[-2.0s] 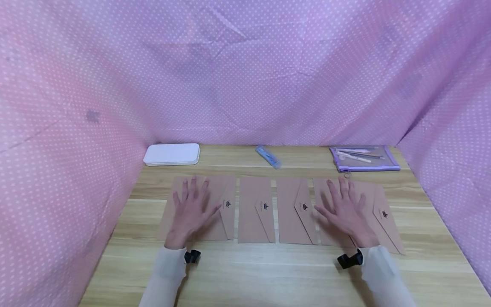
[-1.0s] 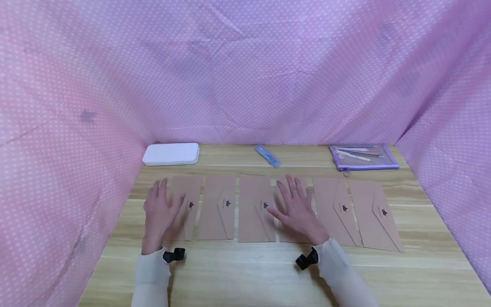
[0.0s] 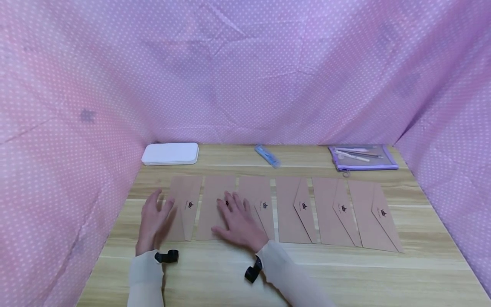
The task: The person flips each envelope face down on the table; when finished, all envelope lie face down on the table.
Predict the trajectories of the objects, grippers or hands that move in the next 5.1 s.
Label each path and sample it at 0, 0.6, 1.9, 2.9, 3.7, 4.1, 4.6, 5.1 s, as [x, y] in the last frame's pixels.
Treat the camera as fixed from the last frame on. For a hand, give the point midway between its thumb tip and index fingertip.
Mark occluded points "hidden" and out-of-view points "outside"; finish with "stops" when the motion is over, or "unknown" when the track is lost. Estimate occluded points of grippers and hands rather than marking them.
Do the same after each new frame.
brown kraft envelope: [180, 207] [180, 207] [180, 207] [174, 205] [178, 204] [184, 204] [189, 205] [193, 206]
left hand: [161, 195] [162, 195] [157, 195] [142, 193] [149, 191] [161, 192] [169, 194] [169, 196]
right hand: [212, 215] [189, 216] [179, 220] [172, 218] [171, 203] [173, 199] [178, 199] [193, 201]

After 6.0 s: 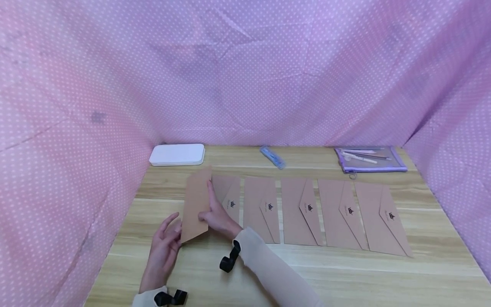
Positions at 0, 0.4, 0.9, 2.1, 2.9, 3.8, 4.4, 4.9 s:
brown kraft envelope: [197, 206] [195, 206] [184, 202] [184, 207] stops
left hand: [176, 222] [177, 222] [168, 218] [157, 215] [153, 212] [157, 206] [189, 204] [197, 207]
right hand: [201, 198] [200, 200] [198, 207] [188, 230] [185, 230] [200, 220] [227, 214] [230, 220]

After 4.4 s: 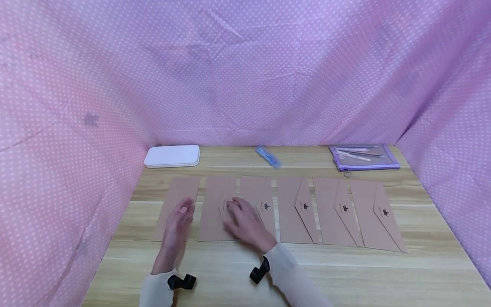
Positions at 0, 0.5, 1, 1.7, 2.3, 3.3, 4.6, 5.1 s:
brown kraft envelope: [219, 208] [219, 208] [219, 208] [218, 207] [218, 205] [218, 205] [228, 207] [231, 208]
left hand: [184, 205] [192, 208] [184, 206] [189, 204] [195, 203] [194, 200] [208, 202] [212, 202]
right hand: [223, 215] [226, 221] [225, 223] [226, 223] [225, 221] [215, 206] [222, 199] [232, 199]

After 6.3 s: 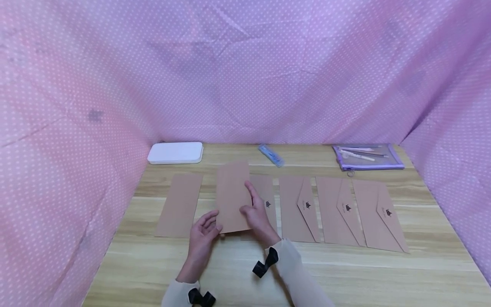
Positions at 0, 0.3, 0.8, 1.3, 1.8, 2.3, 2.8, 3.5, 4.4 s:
brown kraft envelope: [234, 197] [231, 195] [221, 196] [219, 203] stops
left hand: [217, 221] [211, 220] [200, 222] [197, 225] [191, 226] [188, 223] [187, 223] [206, 206] [232, 201]
right hand: [242, 197] [239, 201] [231, 220] [226, 226] [225, 225] [225, 227] [226, 227] [246, 218] [267, 212]

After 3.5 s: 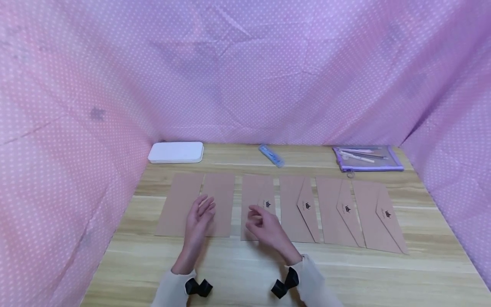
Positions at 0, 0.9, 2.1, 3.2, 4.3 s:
left hand: [206, 205] [233, 201] [230, 201] [232, 196] [244, 196]
right hand: [246, 218] [267, 212] [265, 216] [263, 214] [262, 197]

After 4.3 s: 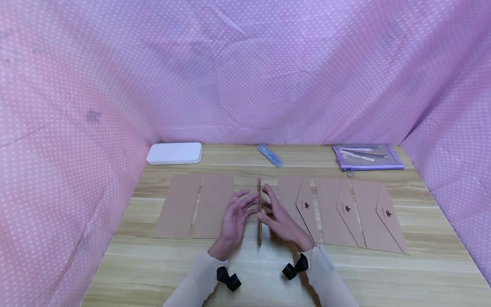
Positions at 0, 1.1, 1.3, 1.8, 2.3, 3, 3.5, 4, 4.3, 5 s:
brown kraft envelope: [259, 206] [271, 207] [271, 208] [273, 207] [272, 202] [270, 201] [264, 200] [259, 202] [257, 203] [252, 205]
left hand: [242, 198] [254, 205] [255, 206] [250, 211] [249, 222] [253, 227] [247, 225] [242, 226] [239, 228] [231, 227]
right hand: [261, 199] [270, 195] [272, 198] [277, 198] [277, 196] [276, 196] [274, 205] [272, 220] [269, 223] [263, 222]

